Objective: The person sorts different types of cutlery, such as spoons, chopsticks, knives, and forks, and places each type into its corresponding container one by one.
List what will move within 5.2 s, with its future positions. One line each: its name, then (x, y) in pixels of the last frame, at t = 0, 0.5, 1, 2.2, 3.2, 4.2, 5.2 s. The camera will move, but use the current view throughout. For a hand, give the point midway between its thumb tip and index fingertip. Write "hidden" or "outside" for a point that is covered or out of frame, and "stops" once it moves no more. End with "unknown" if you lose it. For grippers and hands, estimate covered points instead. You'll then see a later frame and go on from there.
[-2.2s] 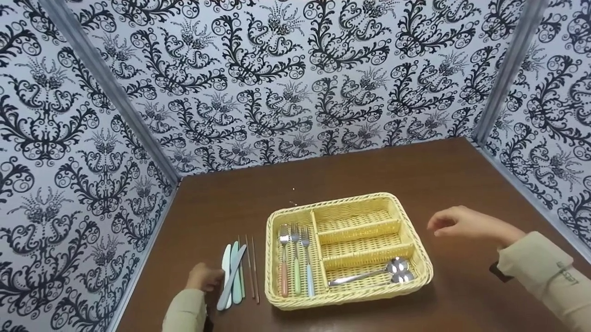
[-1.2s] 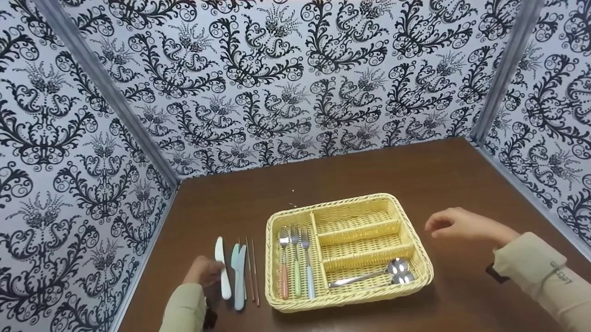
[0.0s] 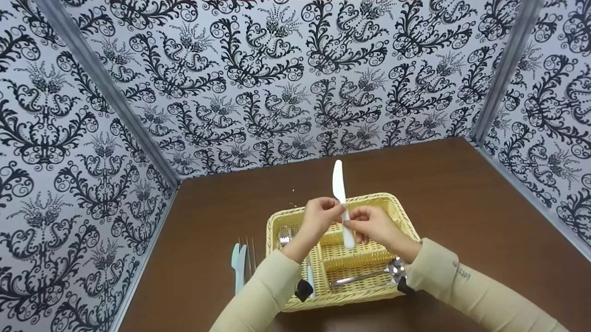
white knife: (344, 205) (378, 192) (367, 208) (351, 222) stops
light blue knife: (240, 273) (240, 273) (240, 273) (240, 273) (237, 277) (237, 247) (341, 239)
left hand: (346, 210) (313, 215) (308, 220) (254, 233) (238, 284) (244, 252) (341, 245)
right hand: (346, 227) (372, 212) (358, 215) (367, 190) (440, 211) (423, 204) (341, 237)

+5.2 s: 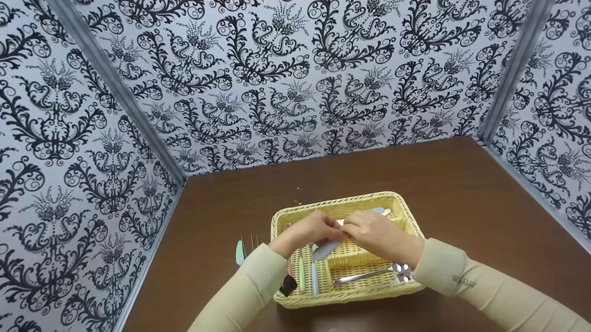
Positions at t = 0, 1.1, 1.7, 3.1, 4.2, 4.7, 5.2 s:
light blue knife: (345, 235) (354, 219) hidden hidden hidden hidden hidden
mint green knife: (240, 255) (240, 255) (240, 255) (235, 258) (355, 220) (356, 208) (341, 221)
left hand: (345, 243) (270, 241) (257, 253) (242, 272) (347, 236) (306, 222) (263, 234)
right hand: (345, 235) (365, 218) (366, 220) (386, 235) (350, 225) (349, 215) (358, 226)

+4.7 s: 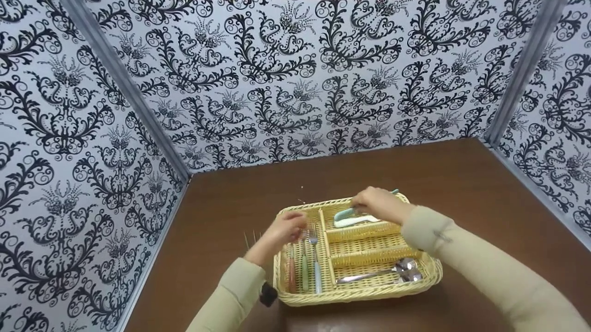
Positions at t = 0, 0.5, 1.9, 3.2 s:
mint green knife: (364, 206) (348, 221) hidden hidden
metal chopstick: (250, 263) (250, 263) (250, 260) (245, 236)
left hand: (310, 221) (267, 232) (250, 271) (245, 247)
right hand: (353, 214) (362, 226) (444, 221) (430, 220)

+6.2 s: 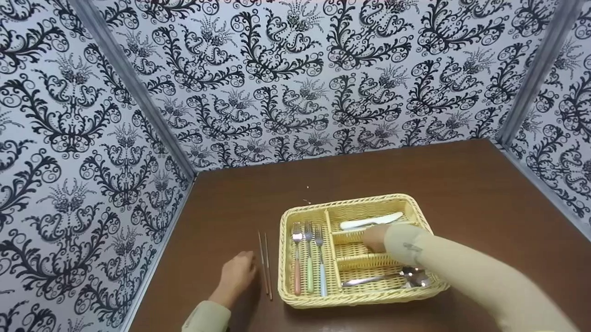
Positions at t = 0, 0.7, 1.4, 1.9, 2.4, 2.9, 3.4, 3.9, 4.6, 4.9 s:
metal chopstick: (264, 264) (264, 264) (263, 261) (262, 261) (258, 223) (343, 200) (371, 230) (368, 223) (364, 242) (365, 244)
left hand: (255, 265) (270, 277) (262, 285) (263, 284) (262, 251) (327, 239) (351, 251) (339, 237) (257, 253) (258, 258)
right hand: (380, 250) (444, 239) (462, 245) (463, 248) (464, 236) (392, 215) (378, 220) (375, 217) (379, 241) (378, 244)

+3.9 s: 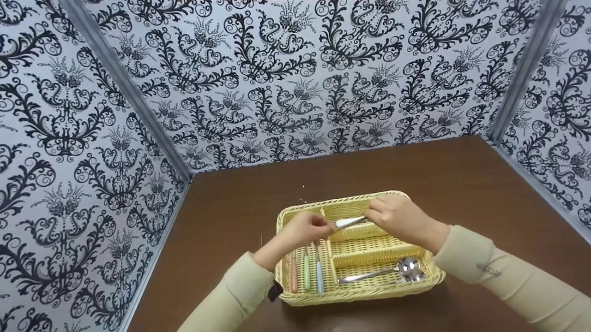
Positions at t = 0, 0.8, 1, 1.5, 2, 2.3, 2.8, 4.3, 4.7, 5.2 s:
metal chopstick: (362, 219) (359, 239) (361, 240) (361, 243) hidden hidden hidden hidden hidden hidden
metal chopstick: (261, 242) (261, 242) (261, 242) (261, 242) (255, 265) (258, 266) (265, 262) (351, 227) (356, 234) (355, 225)
left hand: (334, 234) (255, 253) (256, 258) (256, 267) (260, 283) (263, 286) (264, 286) (336, 246) (340, 254) (312, 236)
right hand: (370, 213) (374, 237) (374, 241) (373, 241) (414, 218) (452, 217) (463, 219) (363, 218) (363, 227) (368, 223)

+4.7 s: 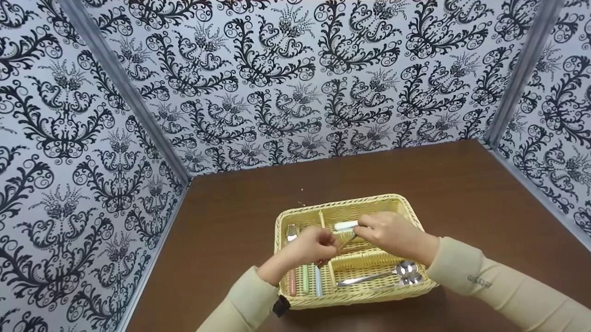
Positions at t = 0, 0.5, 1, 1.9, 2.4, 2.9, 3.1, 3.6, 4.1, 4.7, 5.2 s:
metal chopstick: (355, 235) (356, 226) (359, 243) (356, 247) (356, 247) hidden hidden hidden hidden hidden hidden
metal chopstick: hidden hidden hidden hidden hidden hidden (270, 276) (266, 268) (259, 252) (284, 211) (344, 217)
left hand: (339, 257) (310, 239) (267, 258) (271, 272) (276, 276) (266, 276) (263, 286) (257, 294) (251, 282) (272, 248) (320, 258)
right hand: (361, 230) (366, 226) (376, 244) (370, 245) (371, 245) (410, 219) (426, 216) (438, 221) (434, 224) (382, 209) (354, 214)

